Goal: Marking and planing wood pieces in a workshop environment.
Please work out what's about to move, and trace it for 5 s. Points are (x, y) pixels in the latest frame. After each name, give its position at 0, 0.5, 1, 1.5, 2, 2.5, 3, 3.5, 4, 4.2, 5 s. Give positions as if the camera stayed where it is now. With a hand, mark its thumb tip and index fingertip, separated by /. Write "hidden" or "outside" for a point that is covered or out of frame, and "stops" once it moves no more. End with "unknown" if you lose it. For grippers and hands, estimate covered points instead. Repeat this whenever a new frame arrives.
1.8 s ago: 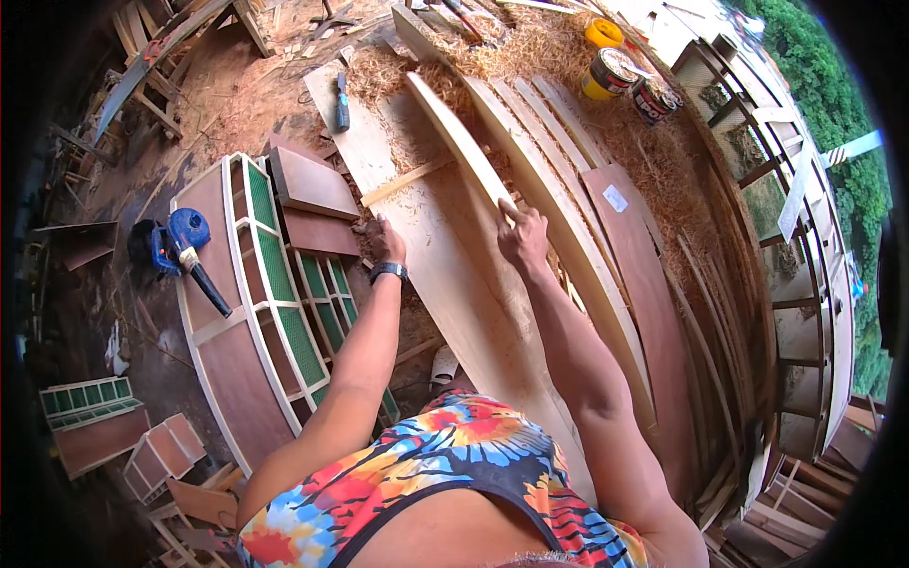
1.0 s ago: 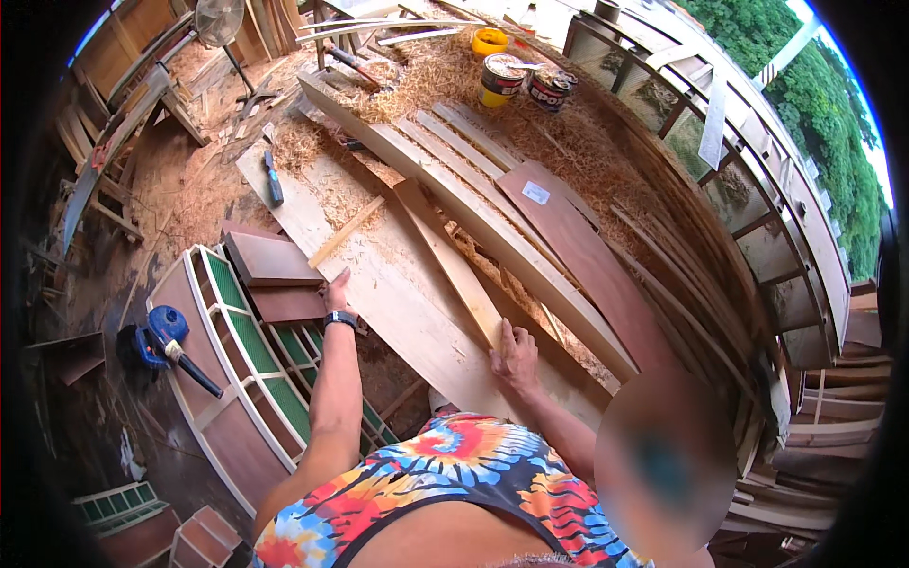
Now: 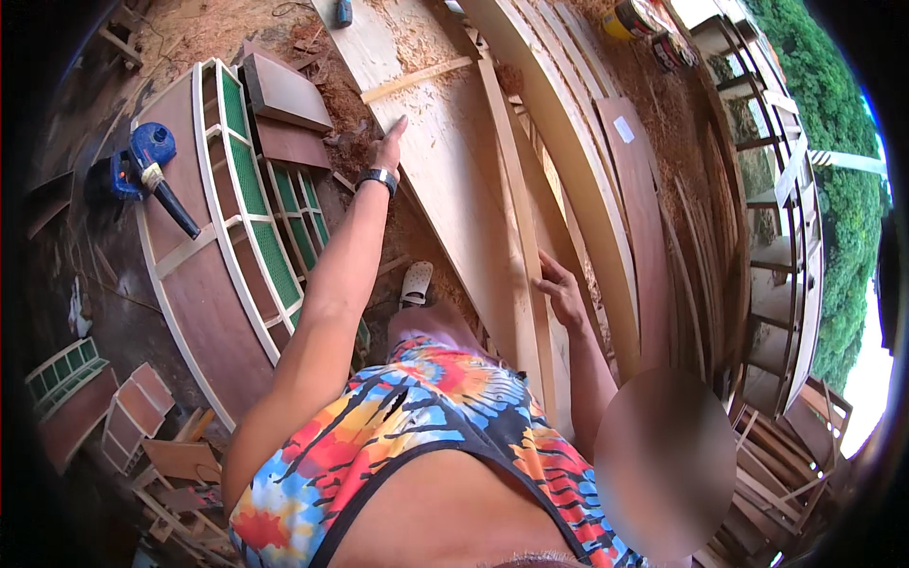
narrow pale wooden plank: (523, 213) (499, 175) (492, 188) (483, 195) (486, 189) (477, 180) (477, 193) (534, 323) stops
green corded electric planer: hidden (612, 426) (612, 426) (612, 426) (612, 426) (612, 426) (612, 426) (612, 426) (605, 432) (607, 441) (580, 412)
left hand: (402, 123)/(393, 129) (404, 116)/(383, 142) (405, 134)/(396, 151) (418, 142)/(414, 147) (421, 144)/(418, 149) (424, 143)/(426, 141) (458, 243)/(461, 245) (497, 326)/(475, 314) (538, 439)/(527, 428) (541, 444)/(533, 435) (464, 417)/(461, 411)
right hand: (534, 281)/(535, 250) (515, 289)/(541, 253) (515, 301)/(539, 283) (512, 305)/(527, 284) (517, 302)/(531, 284) (510, 288)/(523, 270) (509, 301)/(521, 279) (608, 384)/(624, 370) (614, 452)/(615, 438) (620, 451)/(621, 437) (591, 431)/(597, 428)

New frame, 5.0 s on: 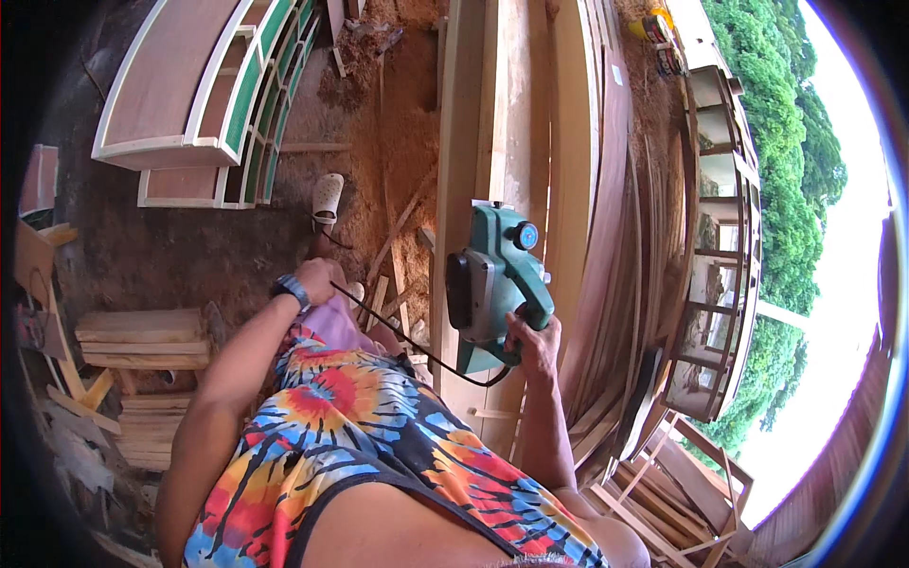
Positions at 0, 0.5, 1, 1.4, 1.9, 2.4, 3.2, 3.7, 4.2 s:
green corded electric planer: (497, 287) (498, 138) (498, 18) (505, 132) (501, 64) (512, 116) (492, 127) (493, 16) (489, 249)
left hand: (327, 289)/(327, 280) (314, 241)/(301, 234) (315, 161)/(300, 169) (332, 206)/(335, 192) (419, 226)/(415, 225) (347, 184)/(342, 179) (394, 254)/(398, 229) (401, 175)/(392, 171) (324, 210)/(323, 208)
right hand: (510, 315)/(516, 320) (513, 148)/(520, 159) outside (522, 131)/(525, 146) (518, 48)/(522, 62) (533, 110)/(535, 122) (506, 124)/(511, 137) outside (494, 283)/(505, 291)

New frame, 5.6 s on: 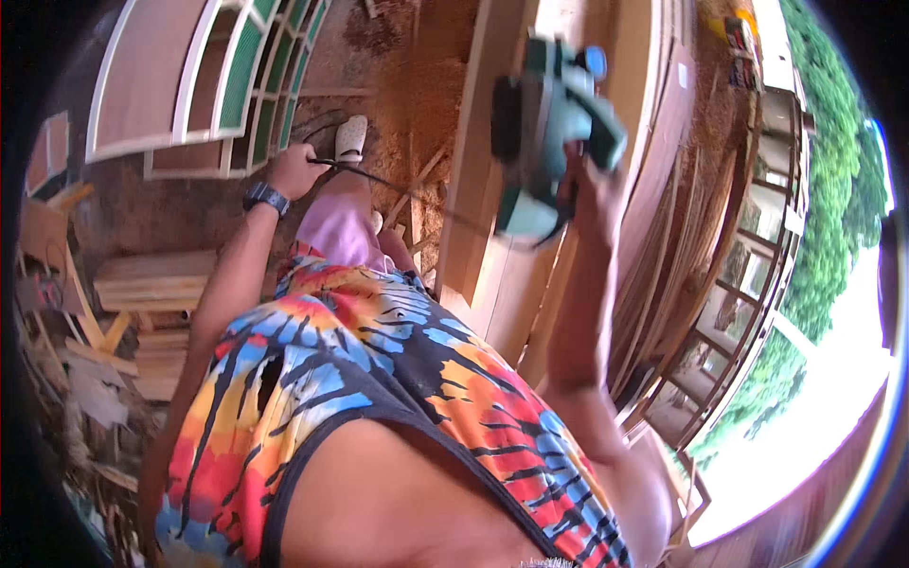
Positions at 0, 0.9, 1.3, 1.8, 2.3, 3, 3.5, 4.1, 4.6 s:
narrow pale wooden plank: (486, 256) (486, 256) (486, 256) (486, 256) (486, 256) (471, 177) (431, 166) (429, 165) (582, 362)
green corded electric planer: (551, 135) (530, 130) outside (587, 129) (525, 353) (499, 359) stops
left hand: (327, 165)/(312, 167) (345, 184)/(328, 182) (341, 122)/(325, 127) (335, 164)/(313, 178) (373, 279)/(356, 268) (464, 260)/(433, 235) (370, 243)/(364, 204) (385, 235)/(368, 221) (462, 408)/(520, 326)
right hand: (570, 147)/(572, 158) (542, 158)/(550, 164) outside (608, 142)/(608, 134) (522, 367)/(529, 352) (501, 375)/(506, 368) stops

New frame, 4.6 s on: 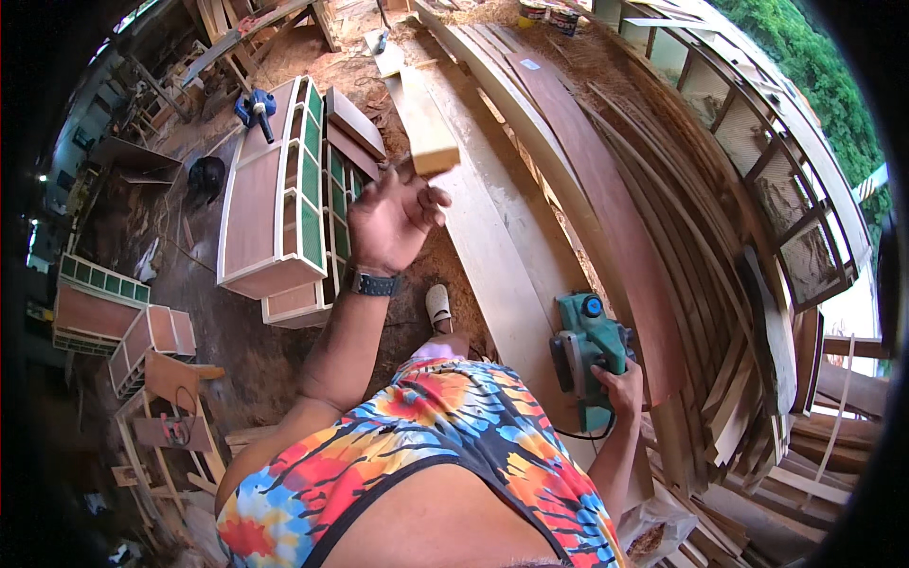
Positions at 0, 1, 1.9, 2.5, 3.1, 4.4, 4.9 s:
narrow pale wooden plank: (420, 116) (423, 95) (422, 93) (424, 100) (425, 134) (432, 129) (432, 172)
green corded electric planer: (589, 355) (586, 354) (584, 349) (583, 347) (581, 345) (578, 339) (579, 337)
left hand: (380, 170)/(430, 158) (376, 137)/(435, 118) (370, 134)/(430, 116) (376, 138)/(430, 127) (383, 190)/(423, 184) (419, 138)/(436, 145) (481, 246)/(437, 227)
right hand: (597, 368)/(603, 367) (592, 368)/(601, 356) (591, 362)/(599, 357) (589, 359)/(597, 355) (588, 357)/(595, 352) (584, 353)/(591, 349) (582, 350)/(590, 345)

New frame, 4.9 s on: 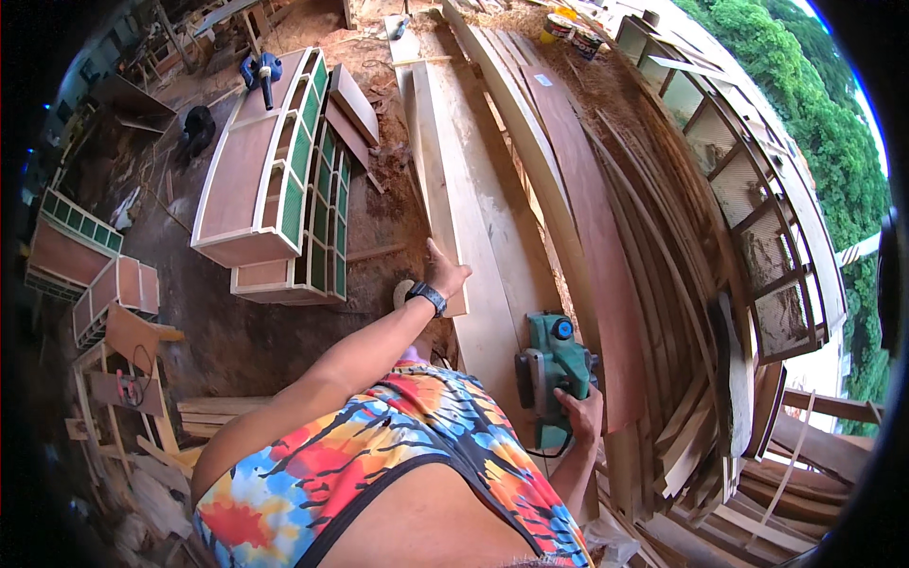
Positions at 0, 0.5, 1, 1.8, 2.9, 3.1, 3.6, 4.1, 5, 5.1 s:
narrow pale wooden plank: (436, 185) (429, 173) (434, 173) (454, 212) (426, 156) (426, 156) (449, 193) (437, 159) (476, 241) (481, 246)
green corded electric planer: (555, 376) (553, 373) (549, 369) (478, 309) (452, 225) (443, 194) (421, 123) (406, 72) (534, 328) (529, 334)
left hand: (469, 267)/(426, 239) (463, 261)/(449, 249) (475, 227)/(455, 225) (452, 161)/(407, 152) (456, 311)/(459, 314) (466, 375)/(475, 373) (458, 256)/(451, 259) (470, 244)/(442, 232) (457, 186)/(412, 173) (452, 176)/(407, 167)
right hand: (557, 390)/(565, 385) (557, 391)/(563, 382) (557, 389)/(562, 383) (491, 337)/(502, 334) (462, 240)/(475, 247) (450, 202)/(465, 208) (423, 114)/(433, 120) (398, 55)/(410, 62) (543, 350)/(553, 339) (536, 362)/(547, 354)

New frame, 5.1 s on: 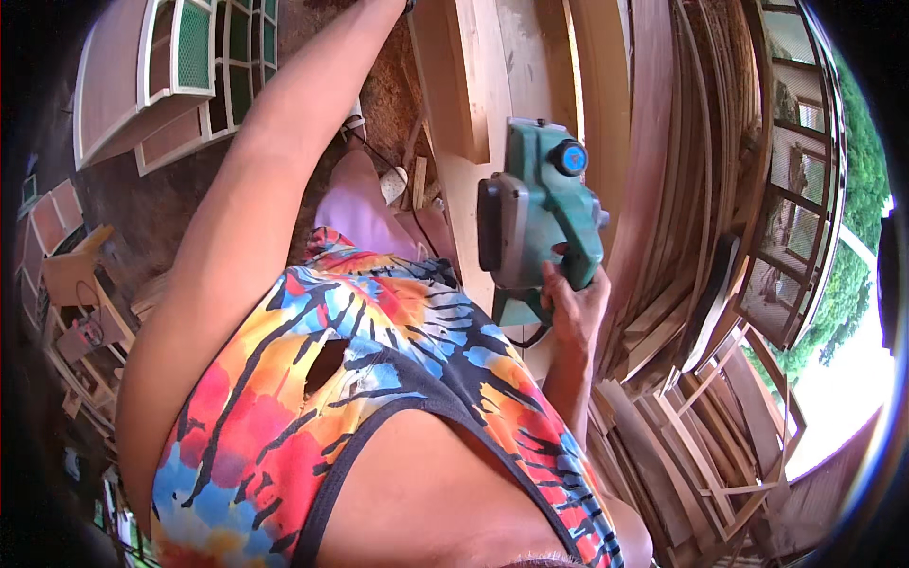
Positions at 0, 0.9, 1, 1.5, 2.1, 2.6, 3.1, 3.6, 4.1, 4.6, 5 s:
narrow pale wooden plank: (480, 50) (471, 8) outside outside outside (467, 56) outside (461, 6) (428, 0) outside (368, 10)
green corded electric planer: (540, 220) (485, 167) (485, 156) (470, 99) outside outside hidden outside (581, 213) (557, 273) (553, 262)
left hand: outside outside outside outside/(362, 1) (419, 211)/(412, 209) (461, 109)/(450, 112) (483, 42)/(429, 33) (467, 44)/(413, 30) (492, 95)/(444, 107) (439, 107)/(427, 101) (399, 116)/(341, 106)
right hand: (543, 265)/(555, 253) (487, 228)/(503, 219) (486, 217)/(504, 211) (477, 151)/(491, 141) (458, 9)/(475, 10) outside unknown

